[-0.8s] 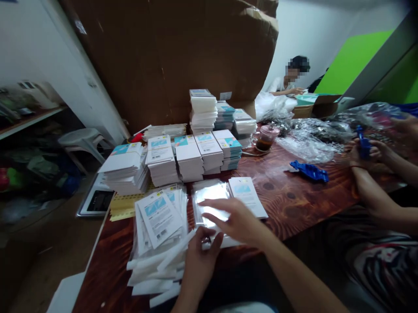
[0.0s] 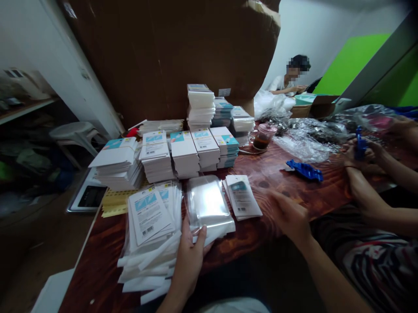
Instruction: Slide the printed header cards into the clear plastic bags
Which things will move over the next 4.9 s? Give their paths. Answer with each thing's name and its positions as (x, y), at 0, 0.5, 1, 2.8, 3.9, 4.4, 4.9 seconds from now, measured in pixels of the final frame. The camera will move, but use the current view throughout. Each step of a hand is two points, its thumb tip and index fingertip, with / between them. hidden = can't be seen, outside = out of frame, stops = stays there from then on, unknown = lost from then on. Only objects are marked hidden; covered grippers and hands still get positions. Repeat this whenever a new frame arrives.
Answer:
printed header card: (265, 192) (227, 243) (235, 250) (165, 208) (165, 208) (165, 208) hidden
printed header card: (243, 196) (243, 196) (243, 196) (243, 196) (232, 252) (209, 203) (162, 213)
clear plastic bag: (209, 204) (208, 204) (208, 207) (166, 217) (166, 217) (166, 217) hidden
clear plastic bag: hidden hidden hidden (207, 204) (210, 205) (209, 209) (163, 222)
left hand: (206, 224)/(189, 211) (209, 228)/(205, 219) (213, 231)/(210, 222) unknown
right hand: (270, 200)/(264, 193) (268, 257)/(251, 249) (267, 272)/(253, 262) (195, 221)/(188, 206) outside/(235, 282) (215, 219)/(203, 207) (171, 231)/(164, 225)

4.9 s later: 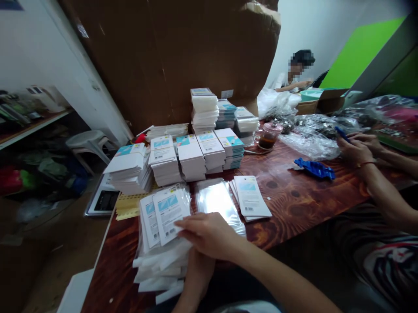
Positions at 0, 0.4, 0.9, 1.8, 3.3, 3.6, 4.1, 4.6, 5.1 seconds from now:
printed header card: (251, 196) (251, 196) (253, 200) (254, 197) (226, 231) (223, 228) (218, 195) (171, 212) (171, 212)
clear plastic bag: (218, 203) (218, 203) (220, 209) (218, 207) (217, 208) (217, 208) (215, 209) (172, 222) (171, 220)
left hand: (210, 216)/(223, 218) (215, 225)/(213, 222) (221, 230)/(219, 223) (216, 227)/(216, 220) (215, 225)/(217, 216) (215, 227)/(219, 221) (222, 233)/(221, 232) unknown
right hand: (182, 232)/(175, 226) (258, 220)/(248, 195) (268, 226)/(249, 218) (260, 208)/(260, 209) (231, 256)/(229, 245) (238, 262)/(227, 247) (232, 214)/(215, 208) (196, 239)/(190, 229) (271, 210)/(256, 202)

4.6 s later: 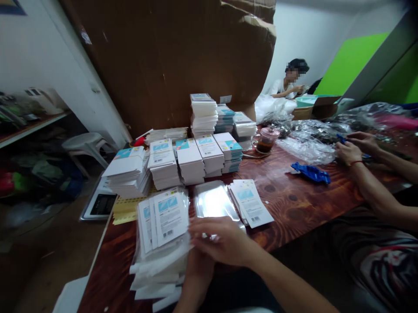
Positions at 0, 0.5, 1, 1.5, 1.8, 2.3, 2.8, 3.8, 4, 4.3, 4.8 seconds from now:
printed header card: (252, 203) (251, 197) (251, 206) (251, 211) (250, 212) (250, 209) (250, 209) (250, 209) (250, 209) (251, 207) (233, 249)
right hand: (196, 242)/(190, 233) (270, 213)/(255, 206) (260, 236)/(252, 222) (260, 217)/(251, 210) (254, 240)/(246, 219) (254, 235)/(245, 213) (251, 235)/(242, 212) (250, 235)/(242, 214) (249, 237)/(240, 214) (265, 231)/(248, 217) (252, 271)/(234, 257)

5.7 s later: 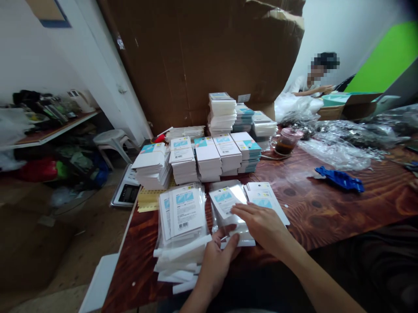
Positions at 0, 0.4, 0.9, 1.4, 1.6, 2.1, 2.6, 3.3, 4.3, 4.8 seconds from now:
printed header card: (228, 206) (194, 211) (189, 208) (189, 208) (189, 208) (189, 208) hidden hidden hidden hidden
printed header card: (267, 204) (267, 204) (299, 218) (254, 241) (245, 231) (226, 205) (192, 209) stops
printed header card: hidden hidden (269, 200) (269, 200) (269, 200) (269, 200) (269, 200) (269, 200) (288, 222) (237, 224)
clear plastic bag: (229, 213) (194, 219) (190, 216) (190, 216) (190, 216) (190, 216) hidden hidden hidden hidden
clear plastic bag: hidden (234, 208) (234, 208) (234, 207) (235, 208) (230, 212) (194, 217) stops
right hand: (249, 217)/(230, 211) (207, 230)/(197, 226) (309, 235)/(288, 219) (285, 282)/(261, 264) (266, 269)/(243, 250) (243, 218)/(227, 213) (211, 221)/(207, 215) (262, 220)/(260, 200) (315, 244)/(306, 231) (258, 255)/(233, 239)

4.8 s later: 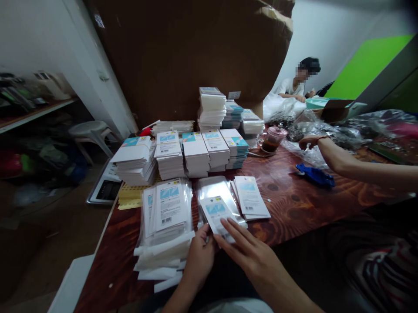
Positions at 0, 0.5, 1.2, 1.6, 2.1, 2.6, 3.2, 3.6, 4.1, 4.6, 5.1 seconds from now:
printed header card: (221, 219) (186, 196) (175, 205) (175, 205) (175, 205) (175, 205) (175, 205) (175, 205) hidden hidden hidden
printed header card: (251, 197) (251, 197) (251, 197) (251, 197) (255, 195) (240, 241) (218, 213) (214, 200) (174, 206) stops
clear plastic bag: (218, 205) (189, 206) (176, 213) (176, 213) (176, 213) (176, 213) (176, 213) (176, 213) hidden hidden hidden
clear plastic bag: hidden (222, 202) (222, 202) (221, 202) (221, 204) (218, 203) (216, 206) (216, 208) (175, 214) stops
left hand: (220, 228)/(221, 218) (228, 205)/(232, 204) (215, 221)/(204, 208) (216, 220)/(214, 216) (214, 222)/(211, 213) (217, 225)/(214, 214) (216, 226)/(216, 216) (221, 230)/(220, 224) (214, 217)/(207, 208) (219, 223)/(205, 207) (218, 221)/(208, 211)
right hand: (240, 248)/(217, 234) (199, 213)/(183, 204) (259, 214)/(249, 198) (242, 208)/(246, 204) (253, 207)/(253, 207) (260, 267)/(247, 250) (226, 243)/(215, 222) (231, 208)/(218, 207) (210, 214)/(205, 206) (262, 220)/(251, 199) (247, 209)/(251, 201)

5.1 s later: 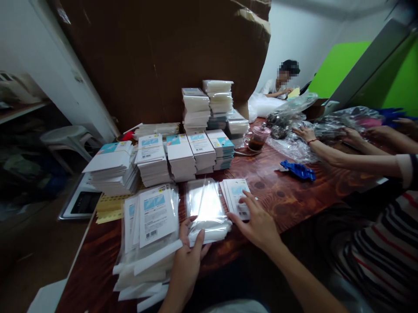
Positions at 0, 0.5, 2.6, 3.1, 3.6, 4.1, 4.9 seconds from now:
printed header card: (240, 198) (240, 197) (160, 212) stops
clear plastic bag: (206, 210) (206, 211) (160, 221) stops
left hand: (203, 228)/(195, 218) (202, 228)/(205, 224) (207, 221)/(194, 209) (206, 230)/(193, 217) (209, 230)/(210, 228) (209, 231)/(210, 227) (208, 232)/(206, 224)
right hand: (234, 212)/(238, 203) (243, 211)/(241, 212) (188, 222)/(183, 216) (251, 223)/(238, 201) (238, 215)/(237, 204) (243, 213)/(242, 210) (243, 229)/(239, 228)

